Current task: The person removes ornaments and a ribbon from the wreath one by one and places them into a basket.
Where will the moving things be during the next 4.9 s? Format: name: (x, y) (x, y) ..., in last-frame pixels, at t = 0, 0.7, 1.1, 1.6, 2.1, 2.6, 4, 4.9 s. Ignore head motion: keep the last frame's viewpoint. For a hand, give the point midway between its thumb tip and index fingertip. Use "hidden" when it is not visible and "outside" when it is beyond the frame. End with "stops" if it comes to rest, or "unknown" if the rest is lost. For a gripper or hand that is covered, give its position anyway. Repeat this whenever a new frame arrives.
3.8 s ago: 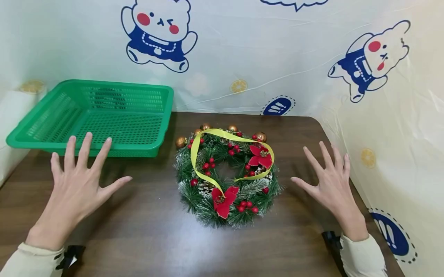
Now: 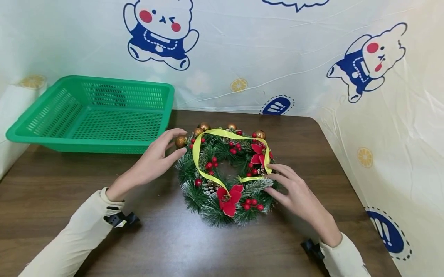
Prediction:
gold glitter ball ornament: (180, 142) (183, 145) (184, 148) (182, 150) (182, 145) (184, 145) (184, 138) (151, 114)
left hand: (180, 140) (177, 140) (175, 142) (178, 148) (175, 142) (176, 142) (174, 134) (140, 110)

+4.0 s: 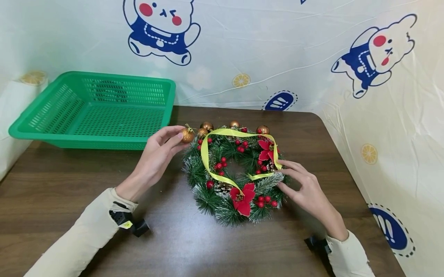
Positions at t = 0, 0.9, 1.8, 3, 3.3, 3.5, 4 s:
gold glitter ball ornament: (187, 135) (154, 112) (134, 105) (123, 109) (124, 111) (125, 111) hidden
left hand: (177, 132) (142, 108) (124, 102) (115, 107) stops

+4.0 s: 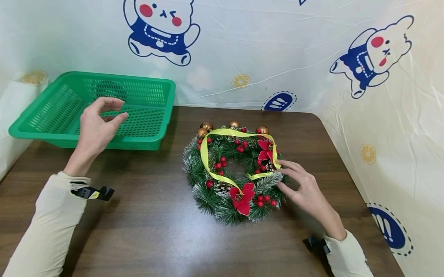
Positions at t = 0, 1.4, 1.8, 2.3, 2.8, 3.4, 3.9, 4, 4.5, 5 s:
left hand: (117, 108) (133, 111) (143, 113) (153, 114) (167, 116) (180, 118) (190, 122) (192, 123) (200, 126) (198, 128)

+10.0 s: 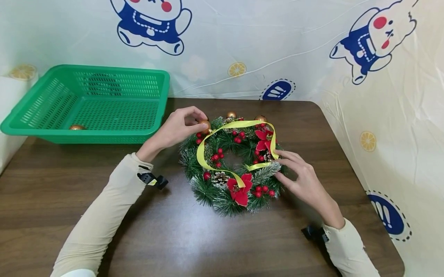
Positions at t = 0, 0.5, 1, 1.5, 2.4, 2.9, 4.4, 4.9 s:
gold glitter ball ornament: (204, 125) (200, 123) (189, 107) (178, 104) (133, 103) (108, 92) (99, 100) (104, 106)
left hand: (201, 123) (198, 121) (184, 103) (178, 100) (147, 99) (124, 93) (101, 97) (104, 102)

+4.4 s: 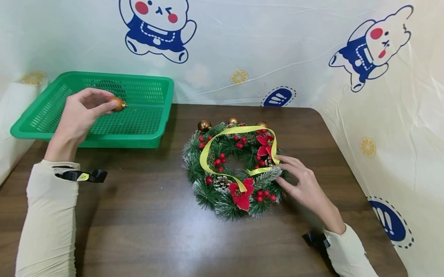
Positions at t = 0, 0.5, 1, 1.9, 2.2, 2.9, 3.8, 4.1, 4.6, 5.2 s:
gold glitter ball ornament: (117, 104) (121, 109) (110, 131) stops
left hand: (108, 102) (111, 107) (112, 108) (116, 104) (121, 103) (137, 104) (163, 106) (171, 105) (183, 108) (193, 111)

